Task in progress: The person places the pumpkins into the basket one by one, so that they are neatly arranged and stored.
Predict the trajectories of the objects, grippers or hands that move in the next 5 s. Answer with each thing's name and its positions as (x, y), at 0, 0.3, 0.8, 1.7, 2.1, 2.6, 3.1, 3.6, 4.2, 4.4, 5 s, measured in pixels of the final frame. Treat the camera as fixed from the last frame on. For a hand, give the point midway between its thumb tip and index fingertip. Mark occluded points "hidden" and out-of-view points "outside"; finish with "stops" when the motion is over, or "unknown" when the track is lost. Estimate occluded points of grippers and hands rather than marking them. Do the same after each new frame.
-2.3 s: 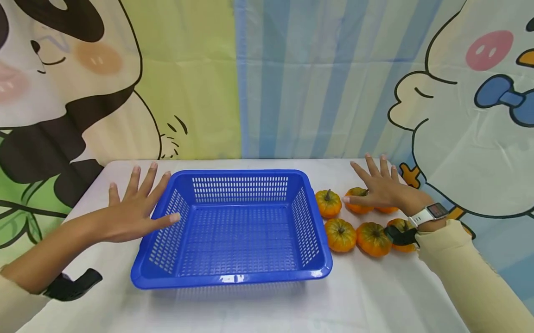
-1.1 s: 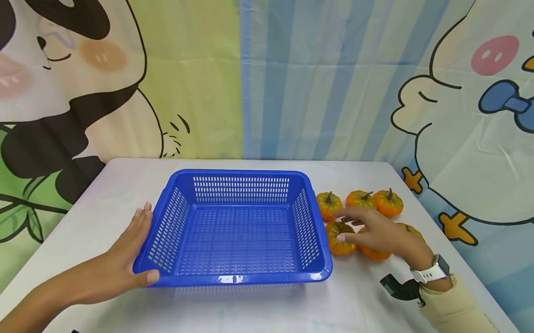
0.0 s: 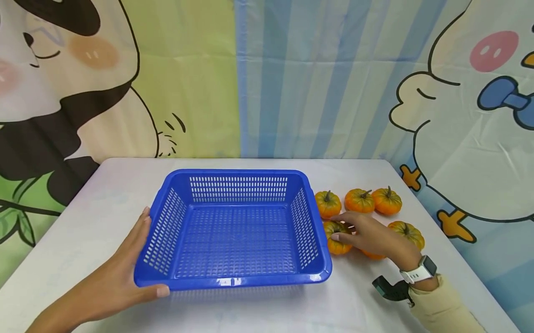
small orange pumpkin: (338, 238) (338, 238) (338, 234) (341, 211) (332, 210) (317, 206) (287, 209) (274, 204) (257, 211) (250, 211) (223, 218)
right hand: (330, 232) (330, 230) (334, 227) (342, 202) (334, 201) (316, 196) (282, 202) (270, 197) (249, 204) (241, 206) (212, 214)

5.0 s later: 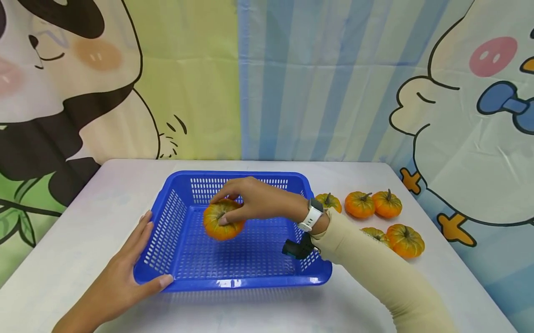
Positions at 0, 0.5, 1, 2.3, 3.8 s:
small orange pumpkin: (223, 220) (196, 238) (186, 255) (186, 261) (187, 260)
right hand: (213, 216) (183, 234) (171, 251) (174, 251) (217, 188)

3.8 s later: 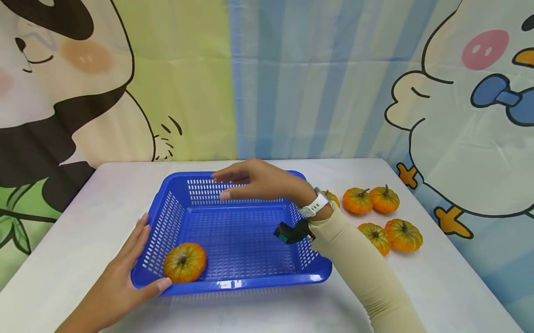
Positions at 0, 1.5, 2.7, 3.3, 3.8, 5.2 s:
small orange pumpkin: (328, 203) (328, 203) (324, 205) (324, 208) (326, 199) (326, 190)
right hand: (214, 188) (323, 174) (317, 195) (314, 200) (322, 189) (325, 176)

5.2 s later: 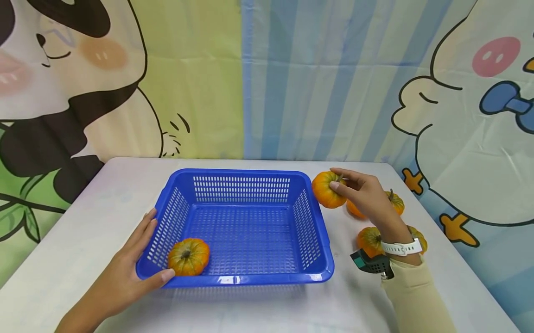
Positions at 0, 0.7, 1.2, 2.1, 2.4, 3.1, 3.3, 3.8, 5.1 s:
small orange pumpkin: (330, 190) (306, 187) (283, 188) (258, 196) (250, 203) (239, 217) (239, 226) (240, 241) (229, 259)
right hand: (329, 177) (304, 176) (279, 177) (250, 189) (242, 196) (228, 213) (228, 221) (226, 236) (228, 247)

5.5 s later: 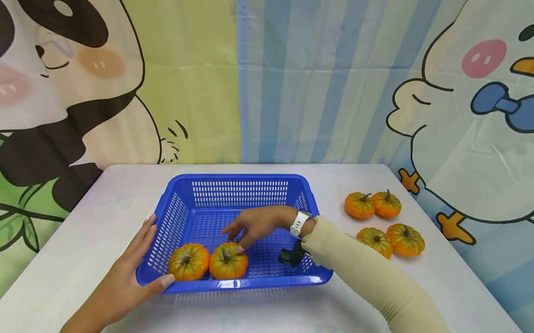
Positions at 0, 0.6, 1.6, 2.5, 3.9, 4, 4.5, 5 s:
right hand: (227, 246) (227, 235) (249, 227) (290, 215) (388, 228) (389, 229) (382, 231) (370, 230)

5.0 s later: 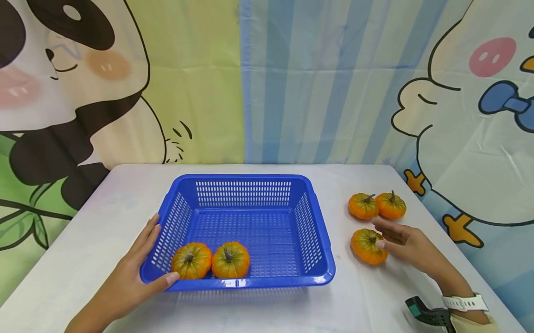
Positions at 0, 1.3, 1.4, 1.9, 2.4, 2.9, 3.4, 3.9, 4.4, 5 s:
small orange pumpkin: (369, 247) (366, 238) (365, 237) (361, 227) (352, 222) (346, 215) (337, 209) (323, 214) (308, 211) (294, 209)
right hand: (373, 232) (363, 227) (362, 225) (361, 216) (352, 213) (346, 204) (338, 198) (323, 203) (307, 201) (293, 199)

